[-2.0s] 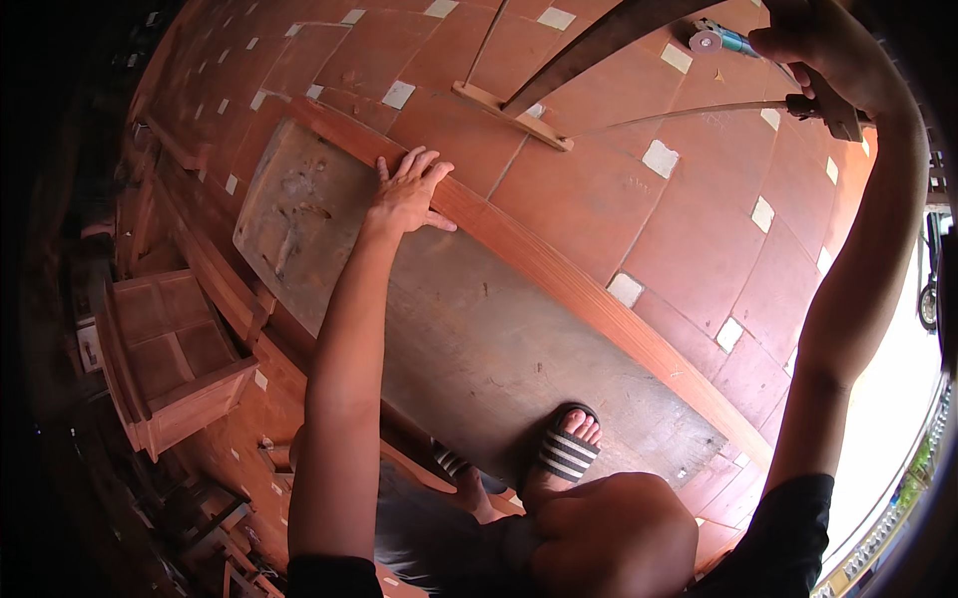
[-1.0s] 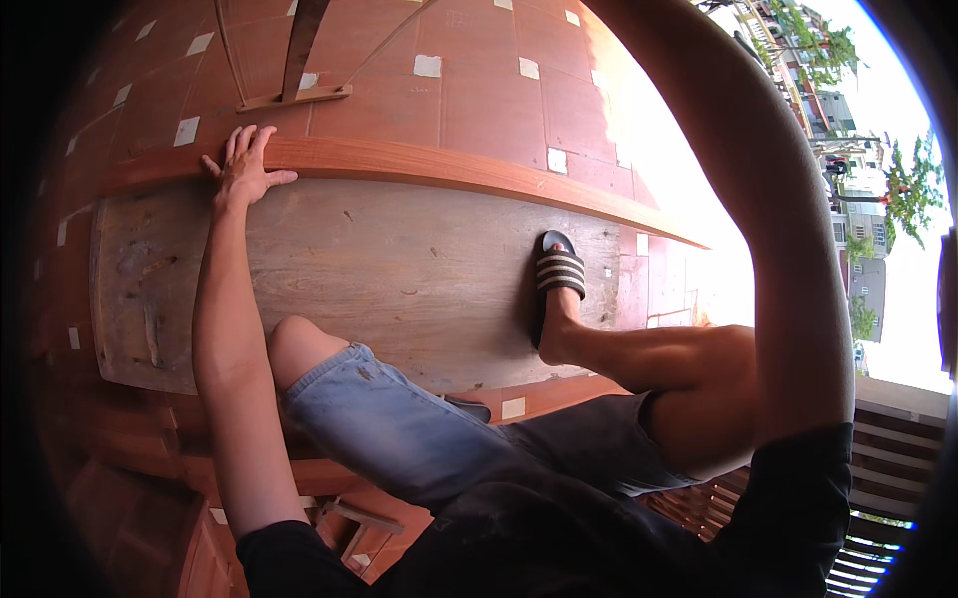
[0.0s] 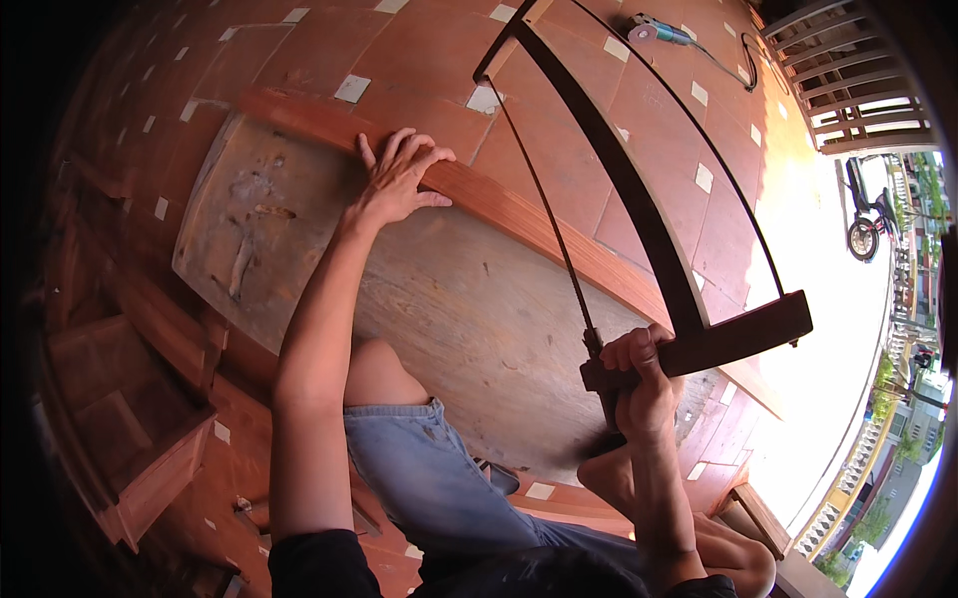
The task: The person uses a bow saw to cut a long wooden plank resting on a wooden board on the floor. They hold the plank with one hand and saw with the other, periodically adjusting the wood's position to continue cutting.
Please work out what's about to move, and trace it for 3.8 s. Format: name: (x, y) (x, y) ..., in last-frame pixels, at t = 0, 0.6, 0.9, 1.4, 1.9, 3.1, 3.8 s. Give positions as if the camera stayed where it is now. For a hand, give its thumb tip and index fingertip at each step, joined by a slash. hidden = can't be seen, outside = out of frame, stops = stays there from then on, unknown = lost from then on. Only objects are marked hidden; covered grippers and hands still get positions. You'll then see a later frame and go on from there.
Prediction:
wooden bow saw: (617, 157) (552, 165) (545, 164) (548, 172) (543, 166) (531, 150) (554, 179)
long reddish wooden plank: (524, 221) (511, 215) (510, 211) (510, 209) (508, 208) (507, 209) (512, 215)
left hand: (444, 201)/(446, 158) (445, 202)/(445, 158) (445, 203)/(445, 156) (443, 201)/(445, 154) (441, 200)/(445, 154) (442, 198)/(443, 150) (388, 125)/(312, 140)
right hand: (637, 330)/(637, 353) (559, 328)/(561, 354) (554, 331)/(558, 357) (554, 335)/(559, 360) (550, 325)/(558, 351) (530, 262)/(534, 292) (554, 345)/(555, 373)

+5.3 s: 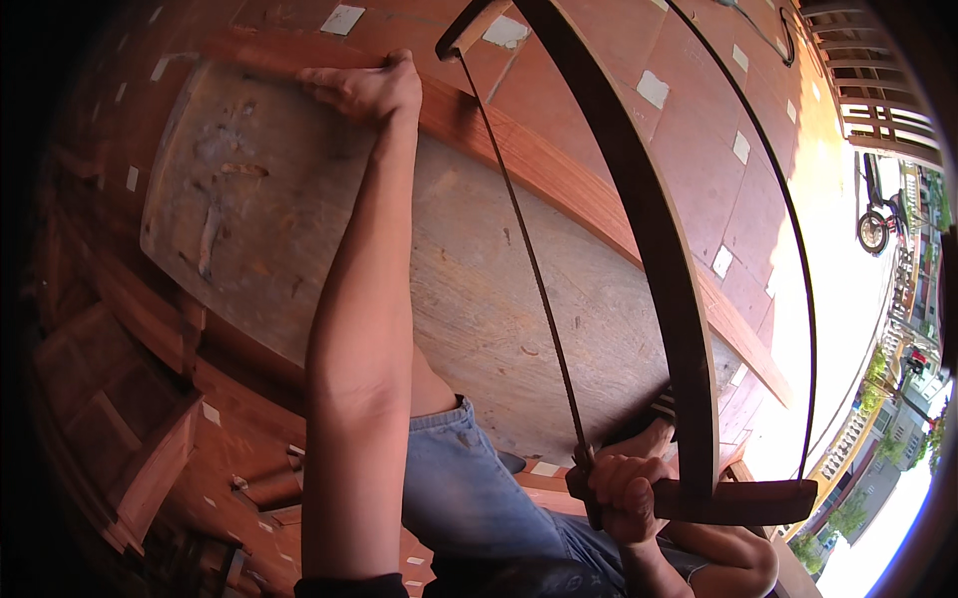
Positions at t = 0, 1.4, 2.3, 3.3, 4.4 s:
wooden bow saw: (641, 187) (571, 90) (556, 48) (615, 175) (587, 109)
right hand: (635, 462)/(627, 472) (572, 268)/(568, 303) (556, 189)/(557, 227) (616, 428)/(614, 440) (586, 299)/(581, 327)

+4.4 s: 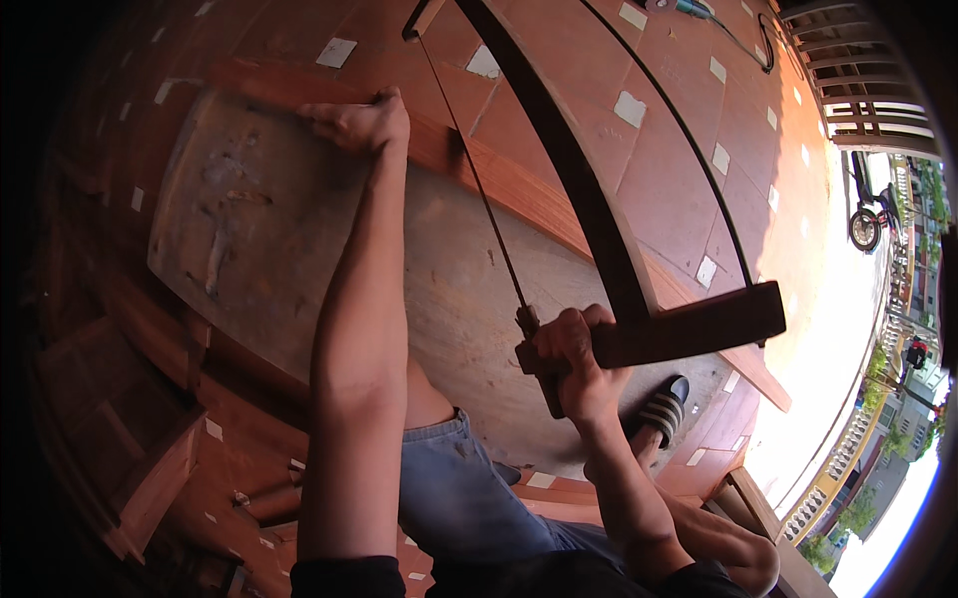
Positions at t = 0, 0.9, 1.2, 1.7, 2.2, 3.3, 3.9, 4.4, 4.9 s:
wooden bow saw: (563, 138) (591, 195) (530, 91) (549, 117) outside outside outside outside outside
long reddish wooden plank: (524, 194) (520, 192) (514, 182) (517, 192) (529, 197) (506, 210) (488, 211) (490, 204) (490, 186)
left hand: (384, 93)/(295, 112) (382, 92)/(288, 116) (389, 90)/(297, 113) (380, 89)/(288, 112) (392, 91)/(306, 108) (420, 139)/(338, 147) (392, 132)/(325, 135) (305, 101)/(266, 98) (279, 125)/(282, 72)
right hand: (566, 313)/(562, 340) (607, 466)/(605, 470) (522, 203)/(525, 231) (550, 286)/(547, 314) (587, 48)/(618, 82) outside outside outside outside

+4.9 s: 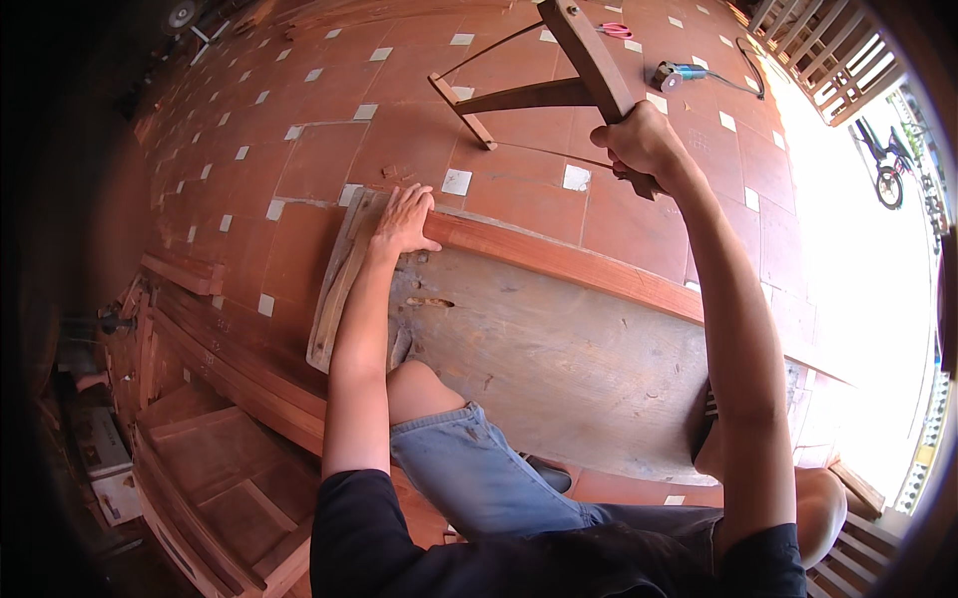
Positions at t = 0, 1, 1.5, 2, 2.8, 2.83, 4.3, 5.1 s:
wooden bow saw: (539, 96) (524, 143) (496, 156) (491, 172) (491, 174) (492, 176) (513, 197) (496, 177)
long reddish wooden plank: (606, 275) (578, 254) (552, 245) (531, 239) stops
left hand: (433, 245)/(428, 202) (445, 233)/(436, 196) stops
right hand: (602, 137)/(617, 146) (575, 226)/(590, 250) (525, 267)/(533, 291) (510, 287)/(523, 309) (505, 280)/(519, 301) (506, 282)/(520, 304) (529, 325)/(540, 347) (512, 269)/(518, 293)

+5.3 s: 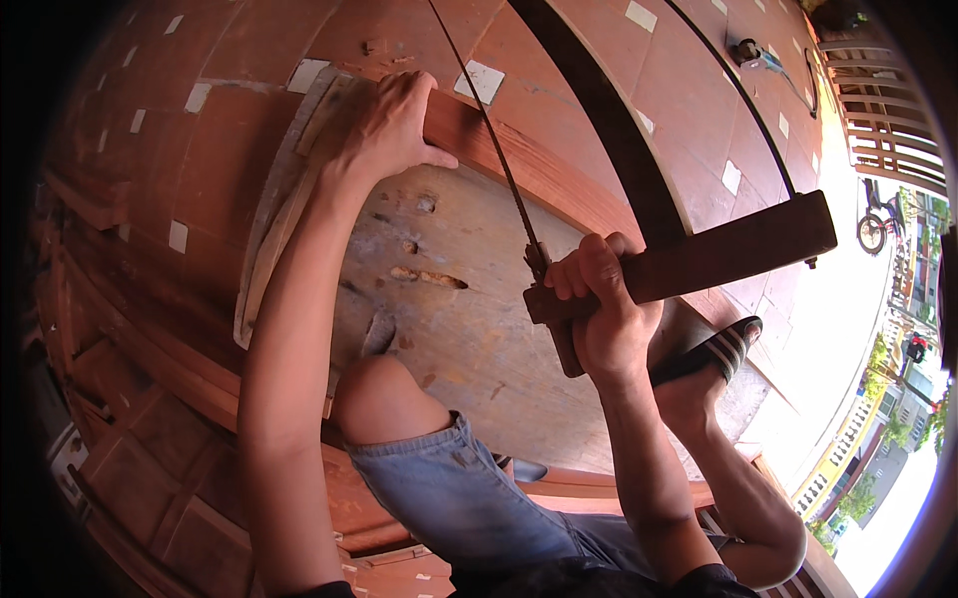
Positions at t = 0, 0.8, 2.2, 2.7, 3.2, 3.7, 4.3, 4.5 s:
wooden bow saw: (602, 97) (616, 122) (631, 163) (606, 105) (607, 109) (640, 202) (658, 210) (603, 98)
long reddish wooden plank: (591, 206) (596, 207) (598, 215) (591, 192) (596, 201) (593, 215) (601, 216) (654, 253)
right hand: (589, 240)/(587, 275) (592, 258)/(585, 286) (623, 364)/(618, 383) (579, 210)/(576, 251) (577, 216)/(574, 251) (634, 424)/(626, 436) (648, 440)/(641, 452) (572, 181)/(575, 227)

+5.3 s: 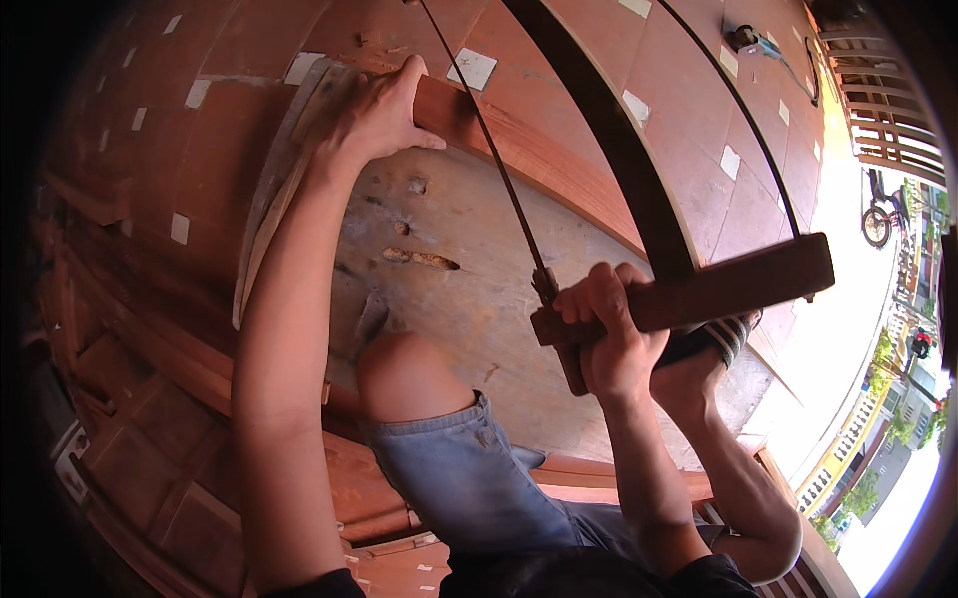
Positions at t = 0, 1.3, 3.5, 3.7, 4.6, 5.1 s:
wooden bow saw: (611, 120) (605, 80) (796, 132) stops
long reddish wooden plank: (591, 194) (602, 191) (657, 284) (692, 287) hidden hidden
left hand: (435, 136)/(418, 80) (439, 141)/(427, 79) (580, 249)/(592, 210) (617, 238)/(638, 207) (781, 235)/(808, 164) unknown
right hand: (593, 272)/(589, 301) (590, 214)/(589, 266) (727, 315)/(714, 329) (755, 336)/(743, 353) unknown

